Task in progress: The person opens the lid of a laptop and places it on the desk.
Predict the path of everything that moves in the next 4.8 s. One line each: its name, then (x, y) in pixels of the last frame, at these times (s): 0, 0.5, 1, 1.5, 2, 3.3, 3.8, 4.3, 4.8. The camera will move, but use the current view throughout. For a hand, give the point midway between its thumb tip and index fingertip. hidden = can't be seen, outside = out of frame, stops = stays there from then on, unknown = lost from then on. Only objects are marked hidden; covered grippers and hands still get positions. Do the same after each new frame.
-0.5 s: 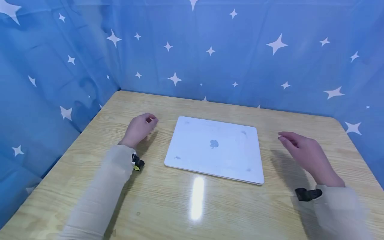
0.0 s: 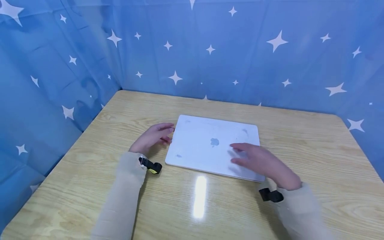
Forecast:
right hand: (235, 153) (211, 162) (213, 164) (215, 164) (217, 163) (242, 165) (246, 163) (243, 163) (242, 160)

